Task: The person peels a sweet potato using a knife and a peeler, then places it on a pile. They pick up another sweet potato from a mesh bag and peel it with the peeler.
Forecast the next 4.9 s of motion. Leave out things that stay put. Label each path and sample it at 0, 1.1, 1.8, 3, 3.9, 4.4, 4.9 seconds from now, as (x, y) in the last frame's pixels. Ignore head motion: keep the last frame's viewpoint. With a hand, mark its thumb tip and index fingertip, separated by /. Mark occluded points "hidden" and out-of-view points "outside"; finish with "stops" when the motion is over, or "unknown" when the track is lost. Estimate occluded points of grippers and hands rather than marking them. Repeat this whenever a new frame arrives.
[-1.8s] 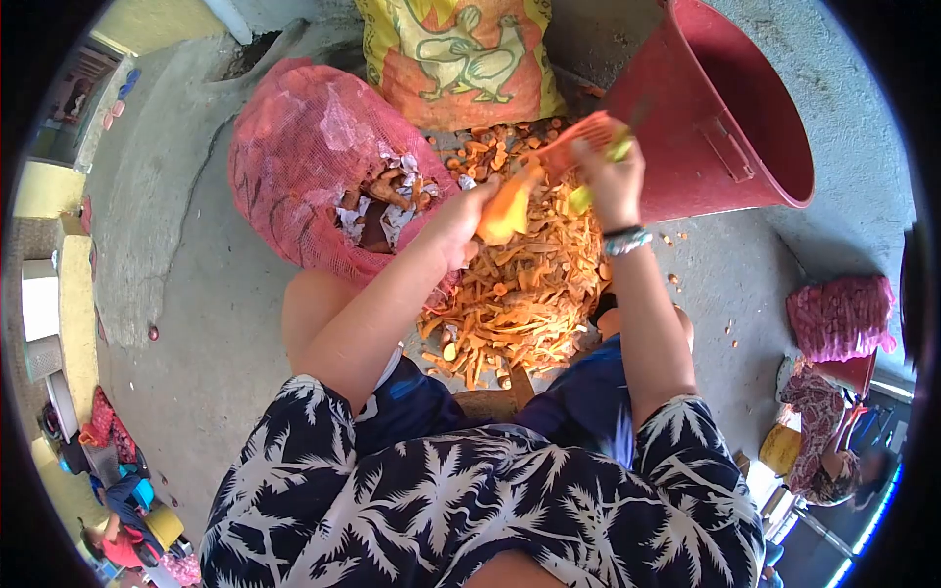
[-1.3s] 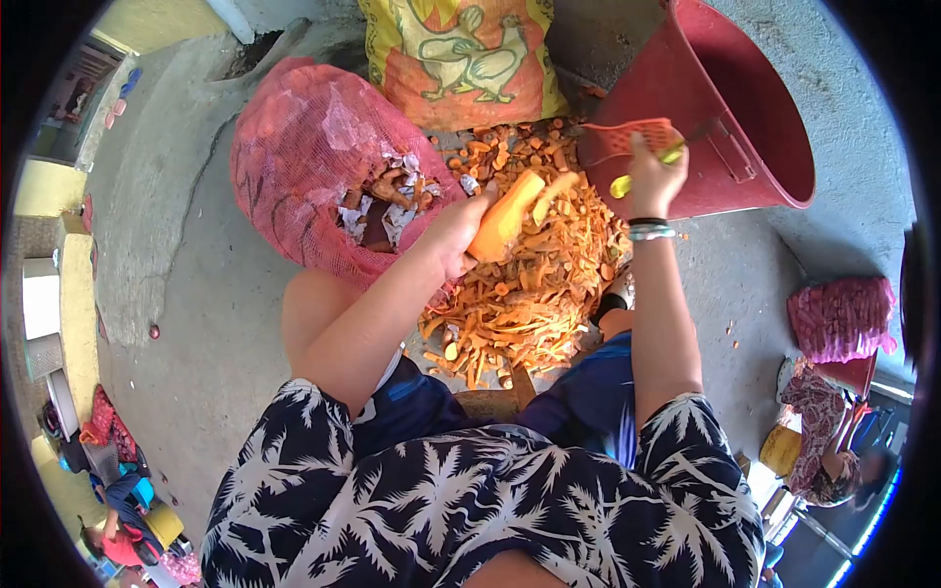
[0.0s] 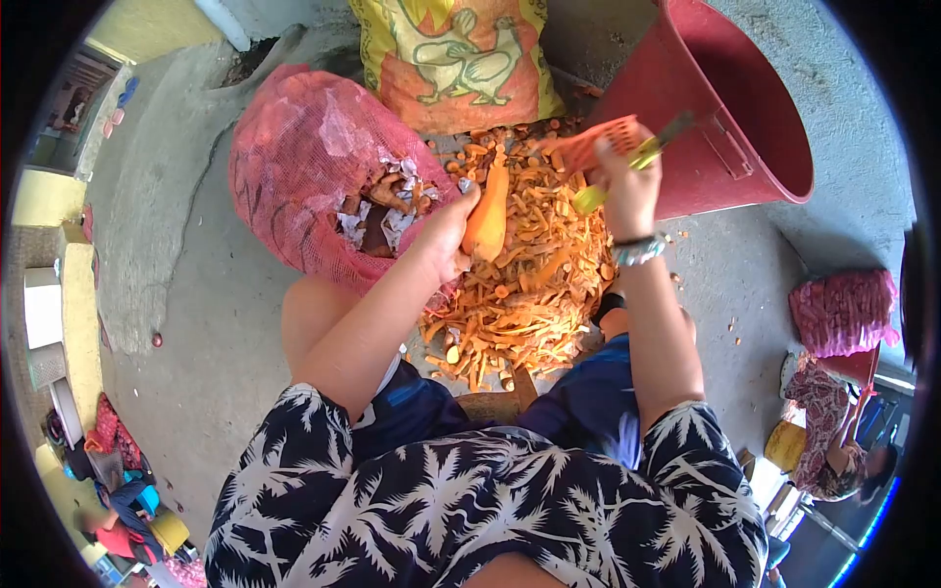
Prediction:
peeled tapered orange sweet potato: (488, 212) (479, 179) (463, 151) (513, 214) (516, 232) (511, 223) (527, 235)
orange plastic peeler: (595, 144) (596, 152) (568, 158) (611, 156) (577, 168) (634, 159) (641, 163)
green-handled knife: (638, 159) (632, 161) (601, 168) (644, 170) (614, 183) (628, 171) (678, 184)
left hand: (476, 190)/(503, 205) (488, 213)/(464, 167) (463, 174)/(439, 119) (521, 228)/(517, 196) (532, 247)/(530, 219) (510, 242)/(504, 208) (528, 246)/(520, 221)
right hand: (600, 142)/(619, 128) (600, 150)/(614, 135) (570, 156)/(580, 142) (614, 147)/(627, 142) (585, 169)/(597, 151) (648, 181)/(649, 150) (651, 158)/(667, 152)

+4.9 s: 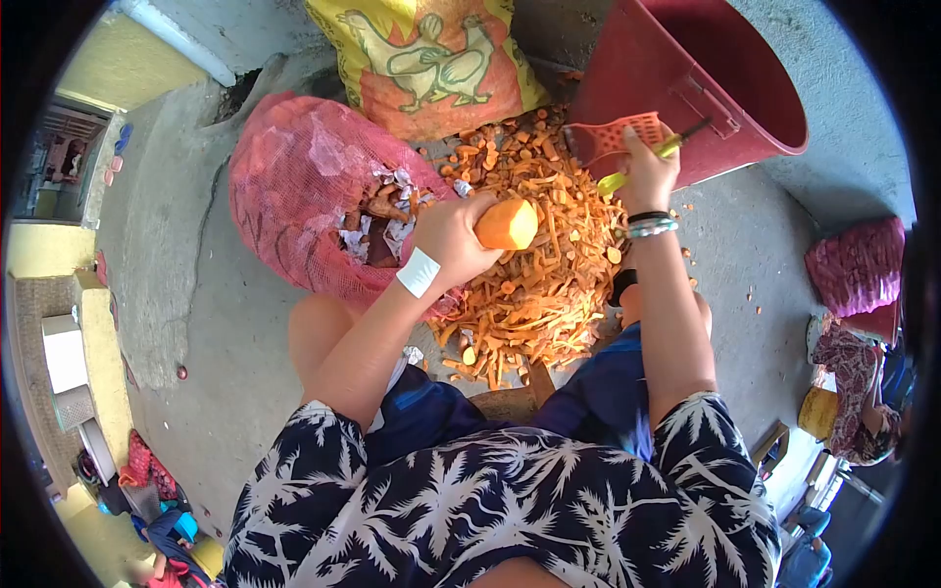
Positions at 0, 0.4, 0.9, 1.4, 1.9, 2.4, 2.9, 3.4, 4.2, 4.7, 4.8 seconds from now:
peeled tapered orange sweet potato: (506, 225) (493, 197) (486, 226) (505, 225) (535, 251) (504, 220) (503, 222) (508, 243) (521, 253) (526, 267) (524, 261)
orange plastic peeler: (617, 135) (591, 146) (610, 146) (618, 152) (615, 187) (650, 169) (642, 167) (607, 174) (586, 185) (584, 179) (603, 168)
green-handled knife: (660, 151) (633, 157) (651, 162) (660, 157) (676, 194) (696, 186) (684, 181) (652, 181) (636, 185) (630, 184) (630, 174)
left hand: (508, 236)/(497, 213) (500, 219)/(474, 184) (500, 243)/(489, 216) (509, 233)/(501, 206) (533, 226)/(518, 226) (507, 247)/(489, 209) (517, 240)/(500, 215) (525, 243)/(519, 217) (533, 281)/(527, 256) (542, 281)/(535, 260) (539, 277)/(535, 257)
right hand: (627, 128)/(643, 120) (601, 140)/(612, 131) (620, 141)/(633, 133) (626, 149)/(628, 135) (632, 179)/(641, 163) (667, 164)/(676, 156) (655, 161)/(662, 152) (621, 164)/(627, 152) (606, 172)/(604, 155) (591, 175)/(595, 158) (604, 164)/(614, 155)

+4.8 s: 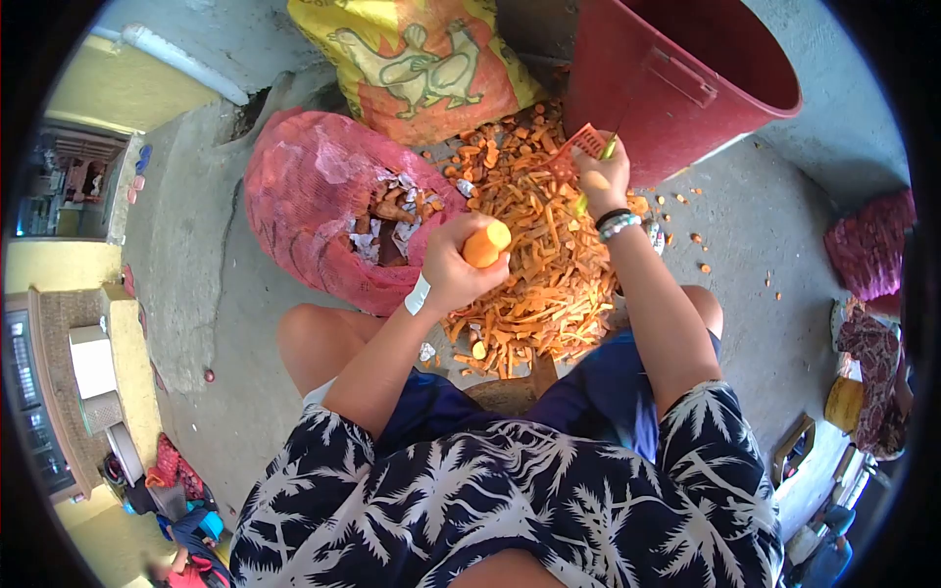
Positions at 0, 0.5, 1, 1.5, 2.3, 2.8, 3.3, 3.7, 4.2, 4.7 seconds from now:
peeled tapered orange sweet potato: (487, 244) outside hidden hidden hidden hidden hidden hidden hidden hidden
orange plastic peeler: (576, 151) (568, 239) (544, 230) (518, 208) (522, 209) (535, 209) (575, 208) (508, 219) (548, 246) (526, 242)
green-handled knife: (604, 154) (538, 190) (514, 192) (494, 182) (502, 183) (507, 169) (552, 155) (510, 190) (519, 210) (521, 198)
thick brownish sweet potato: hidden hidden hidden hidden (358, 198) (381, 190) (436, 165) (464, 194) (448, 195) (466, 201)
left hand: (504, 259)/(497, 240) outside (401, 210)/(400, 199) (356, 186)/(335, 187) (349, 207)/(336, 205) (363, 193)/(344, 177) (463, 182)/(453, 167) (456, 241)/(443, 212) (452, 215)/(444, 179) (463, 230)/(446, 209)
right hand: (577, 147)/(586, 137) (563, 211)/(556, 196) (535, 208)/(526, 191) (506, 188)/(505, 181) (519, 191)/(510, 182) (525, 185)/(516, 171) (569, 177)/(562, 154) (512, 209)/(501, 190) (538, 223)/(532, 208) (518, 207)/(520, 195)

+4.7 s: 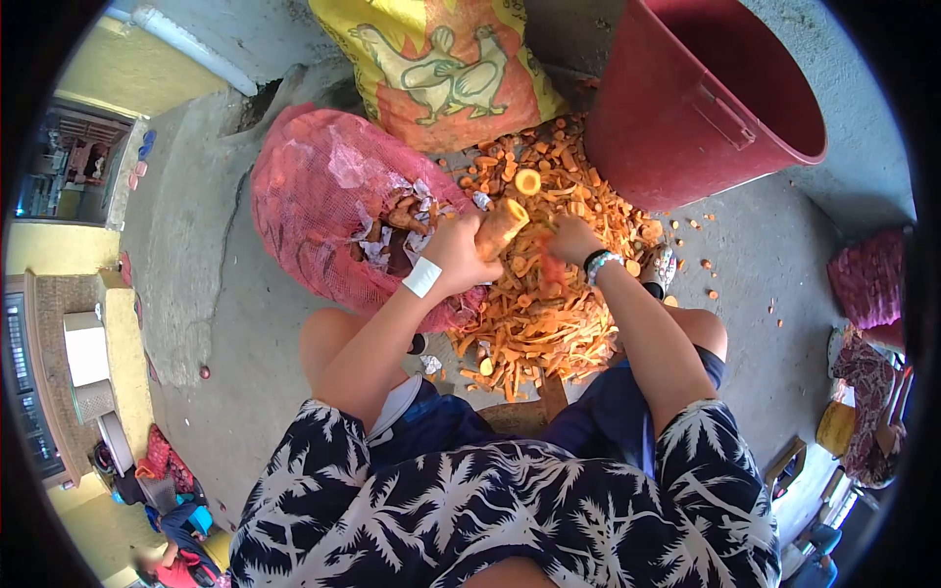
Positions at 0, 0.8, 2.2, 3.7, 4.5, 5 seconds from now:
orange plastic peeler: (551, 270) (544, 304) (546, 276) hidden hidden (603, 270)
green-handled knife: (548, 225) hidden (548, 232) (507, 226) (516, 223) (567, 197)
thick brownish sweet potato: (498, 229) (501, 221) (501, 224) (475, 221) (490, 221) (495, 225)
left hand: (494, 260)/(476, 236) (500, 253)/(482, 227) (505, 249)/(490, 216) (490, 251)/(480, 227) (508, 250)/(501, 231) (515, 259)/(505, 230)
right hand: (546, 234)/(547, 221) (542, 281)/(544, 268) (540, 251)/(544, 247) (527, 234)/(531, 225) (542, 226)/(547, 226) (591, 213)/(594, 215)

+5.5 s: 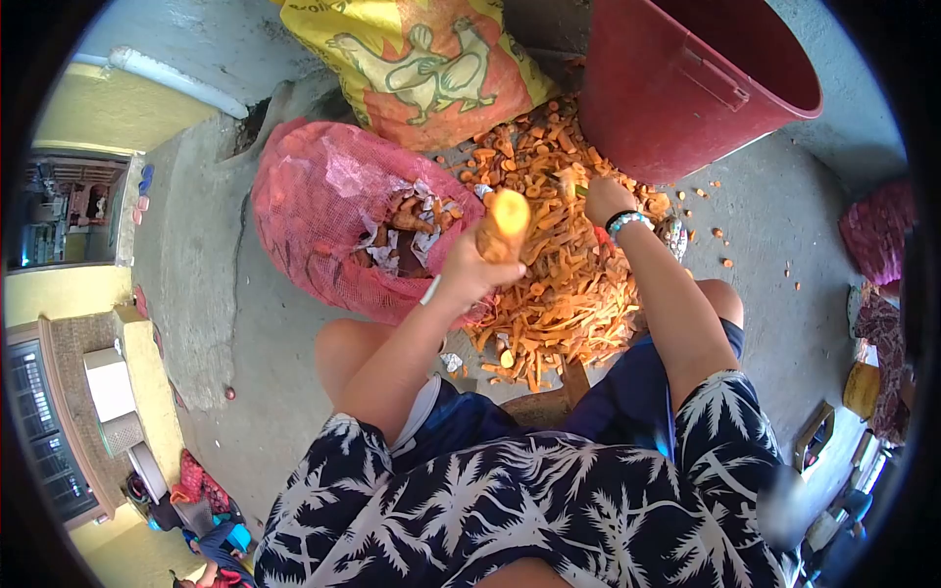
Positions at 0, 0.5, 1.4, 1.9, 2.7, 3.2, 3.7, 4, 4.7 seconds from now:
orange plastic peeler: (606, 247) (571, 231) (550, 211) (549, 215) hidden hidden (610, 221) (554, 157) (560, 106)
green-handled knife: (578, 188) (535, 178) (526, 157) (524, 163) (511, 192) (572, 169) (567, 168) (587, 144) (604, 110)
thick brownish sweet potato: (503, 228) (476, 199) (455, 192) (451, 192) (481, 185) (467, 207) (459, 215) (454, 198) (478, 206)
left hand: (525, 272)/(514, 230) (506, 230)/(490, 194) (448, 180)/(466, 175) (440, 175)/(460, 179) (500, 216)/(492, 197) (491, 238)/(483, 200) (455, 202)/(469, 204) (427, 174)/(458, 177) (452, 184)/(482, 184)
right hand: (593, 199)/(596, 197) (548, 195)/(555, 185) (530, 172)/(542, 165) (526, 179)/(539, 169) (534, 198)/(530, 190) (593, 173)/(598, 174) (588, 182)/(594, 176) (551, 159)/(561, 154) (564, 99)/(575, 95)

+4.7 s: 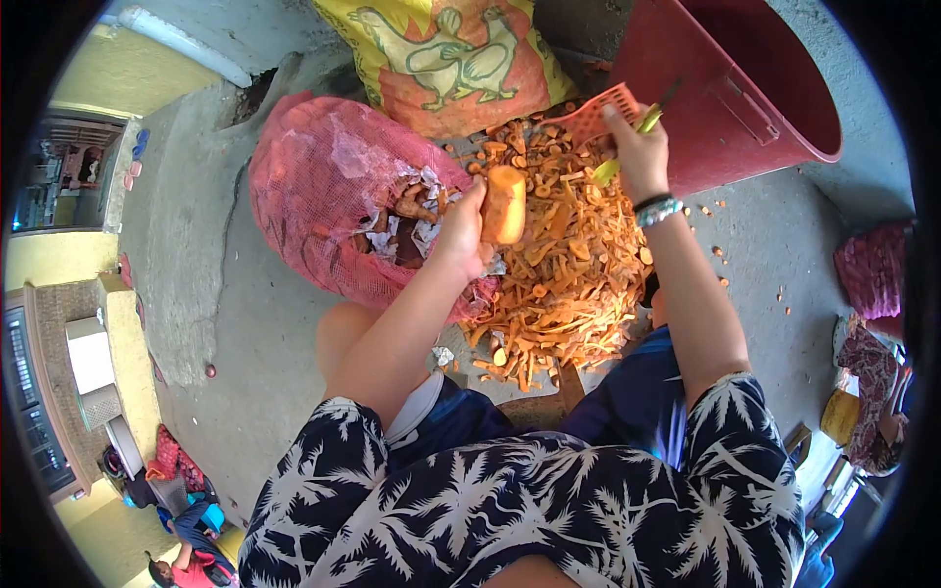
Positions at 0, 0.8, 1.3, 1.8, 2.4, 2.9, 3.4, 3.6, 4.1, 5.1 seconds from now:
orange plastic peeler: (600, 115) (580, 263) (631, 190) (560, 243) (568, 265) (595, 218) (623, 193) (572, 268) (585, 255) (568, 242)
green-handled knife: (644, 126) (630, 266) (663, 203) (606, 229) (621, 264) (638, 226) (658, 204) (624, 266) (638, 264) (614, 242)
thick brownish sweet potato: (503, 206) (489, 275) (512, 299) (510, 283) (508, 263) (493, 271) (511, 287) (506, 270) (501, 272) (522, 275)
left hand: (479, 179)/(509, 183) (456, 243)/(493, 244) (494, 264)/(531, 274) (473, 243)/(510, 240) (477, 239)/(511, 233) (469, 242)/(503, 242) (489, 257)/(523, 265) (481, 239)/(516, 241) (486, 243)/(514, 243) (493, 250)/(521, 243)
right hand: (606, 109)/(616, 106) (584, 264)/(600, 241) (619, 191)/(637, 178) (560, 246)/(585, 214) (566, 268)/(596, 242) (590, 219)/(614, 197) (616, 189)/(636, 176) (564, 273)/(593, 235) (585, 257)/(613, 232) (573, 240)/(592, 218)

